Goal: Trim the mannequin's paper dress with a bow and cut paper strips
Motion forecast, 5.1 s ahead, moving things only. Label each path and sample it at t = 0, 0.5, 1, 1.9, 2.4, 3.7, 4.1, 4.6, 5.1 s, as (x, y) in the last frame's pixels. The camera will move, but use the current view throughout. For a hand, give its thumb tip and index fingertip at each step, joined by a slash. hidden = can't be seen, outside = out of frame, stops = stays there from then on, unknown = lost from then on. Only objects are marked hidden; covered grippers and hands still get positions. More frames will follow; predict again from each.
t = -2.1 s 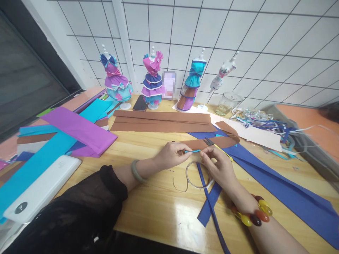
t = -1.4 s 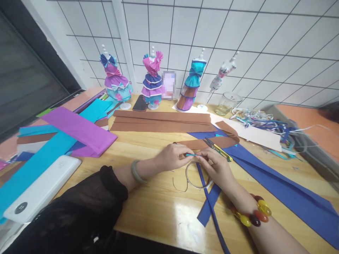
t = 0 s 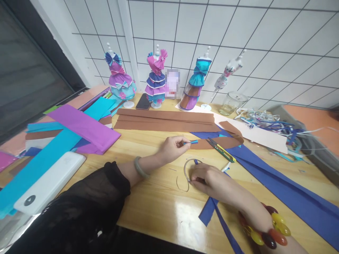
small folded teal and blue paper bow: (192, 143) (188, 137) (191, 139) (194, 144) (193, 142) (200, 150) (201, 151) (202, 150) (199, 151)
thin roll of double-sided tape: (195, 171) (208, 163) (206, 159) hidden hidden hidden hidden hidden hidden
left hand: (191, 146)/(190, 146) (189, 138)/(186, 140) (191, 141)/(189, 145) (193, 146)/(190, 146) (192, 144)/(192, 146) (197, 154)/(200, 154) (199, 153)/(201, 155) (200, 154)/(201, 156) (197, 150)/(196, 158)
right hand: (194, 179)/(197, 186) (202, 153)/(205, 160) (199, 155)/(201, 161) (195, 161)/(190, 163) (197, 161)/(193, 160) (200, 156)/(198, 161) (201, 155)/(200, 162) (200, 154)/(199, 162) (199, 154)/(196, 160)

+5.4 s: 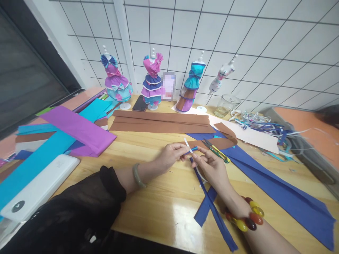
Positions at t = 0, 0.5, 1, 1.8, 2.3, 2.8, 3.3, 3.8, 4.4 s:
small folded teal and blue paper bow: (192, 150) (192, 153) (192, 153) (190, 155) (190, 160) (192, 160) (194, 155) (197, 156) (197, 156)
left hand: (190, 149)/(190, 155) (191, 152)/(189, 158) (191, 152)/(189, 157) (192, 153)/(189, 158) (193, 157)/(190, 163) (194, 158)/(193, 160) (193, 151)/(192, 154) (194, 158)/(196, 160) (192, 158)/(197, 158)
right hand: (193, 155)/(193, 149) (194, 157)/(192, 156) (194, 157)/(191, 156) (195, 160)/(192, 159) (194, 162)/(192, 158) (195, 163)/(194, 161) (197, 158)/(198, 158) stops

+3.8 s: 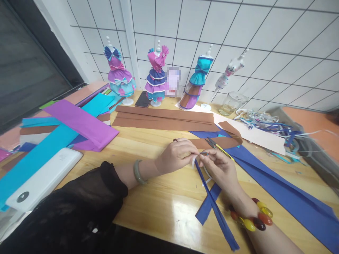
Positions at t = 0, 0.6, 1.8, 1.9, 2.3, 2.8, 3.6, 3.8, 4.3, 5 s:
right hand: (202, 157)/(202, 155) (202, 157)/(201, 155) (200, 155)/(198, 155) (200, 155)/(199, 156) (200, 155)/(198, 155) (200, 156)/(197, 157) (201, 156)/(198, 157) (200, 157)/(198, 158) (200, 159)/(195, 159) (199, 161)/(198, 162)

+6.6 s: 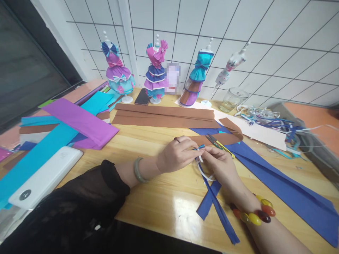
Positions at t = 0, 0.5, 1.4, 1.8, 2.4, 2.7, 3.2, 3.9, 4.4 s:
small folded teal and blue paper bow: (200, 147) (197, 148) (195, 146) (195, 148) (193, 143) (192, 143) (192, 143) (194, 145) (198, 155)
thin roll of double-sided tape: (208, 167) (207, 167) (203, 160) (202, 163) (202, 163) (199, 161) (201, 161) (203, 161) (207, 166)
yellow and black thread snips: (220, 146) (220, 146) (220, 146) (220, 146) (220, 146) (220, 146) (216, 142) (219, 153) (214, 159)
left hand: (196, 155)/(203, 155) (195, 151)/(197, 148) (194, 150)/(195, 150) (195, 151)/(194, 151) (196, 147)/(191, 145) (193, 145)/(190, 144) (193, 146)/(189, 143) (193, 146)/(190, 145) (202, 154)/(194, 154)
right hand: (201, 151)/(199, 153) (199, 152)/(197, 152) (204, 149)/(205, 140) (199, 156)/(194, 153) (199, 155)/(193, 152) (199, 156)/(190, 153) (221, 148)/(217, 142) (215, 152)/(211, 158) (208, 161)/(210, 169)

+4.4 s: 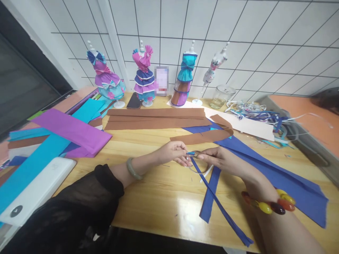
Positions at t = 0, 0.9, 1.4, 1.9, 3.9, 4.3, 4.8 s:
small folded teal and blue paper bow: (190, 153) (191, 157) (191, 157) (190, 153) (180, 135) stops
yellow and black thread snips: (204, 156) (203, 157) (204, 157) (203, 156) (210, 143) stops
left hand: (192, 152)/(187, 153) (192, 155)/(187, 156) (192, 154)/(188, 157) (190, 151)/(186, 153) (181, 133)/(180, 137) stops
right hand: (199, 158)/(203, 166) (198, 160)/(200, 167) (199, 160)/(207, 168) (201, 160)/(202, 164) (189, 153)/(190, 161) (187, 155)/(189, 159) (190, 149)/(195, 154)

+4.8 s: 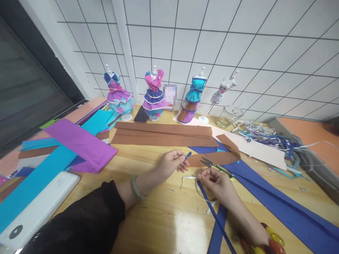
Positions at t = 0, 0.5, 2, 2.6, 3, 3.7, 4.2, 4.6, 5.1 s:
small folded teal and blue paper bow: (187, 157) (195, 166) (197, 154) (197, 155) (197, 159) (191, 149) (190, 152) (191, 152) (193, 154)
left hand: (188, 156)/(186, 160) (195, 167)/(194, 171) (187, 142)/(194, 161) (199, 157)/(196, 161) (200, 160)/(197, 163) (196, 152)/(192, 153) (193, 147)/(191, 150) (193, 154)/(195, 155) (193, 156)/(198, 156)
right hand: (197, 174)/(202, 179) (193, 169)/(194, 174) (200, 150)/(199, 153) (201, 149)/(198, 148) (198, 151)/(196, 149) (197, 153)/(194, 154) (196, 153)/(194, 155) (196, 153)/(194, 156) (198, 153)/(197, 157)

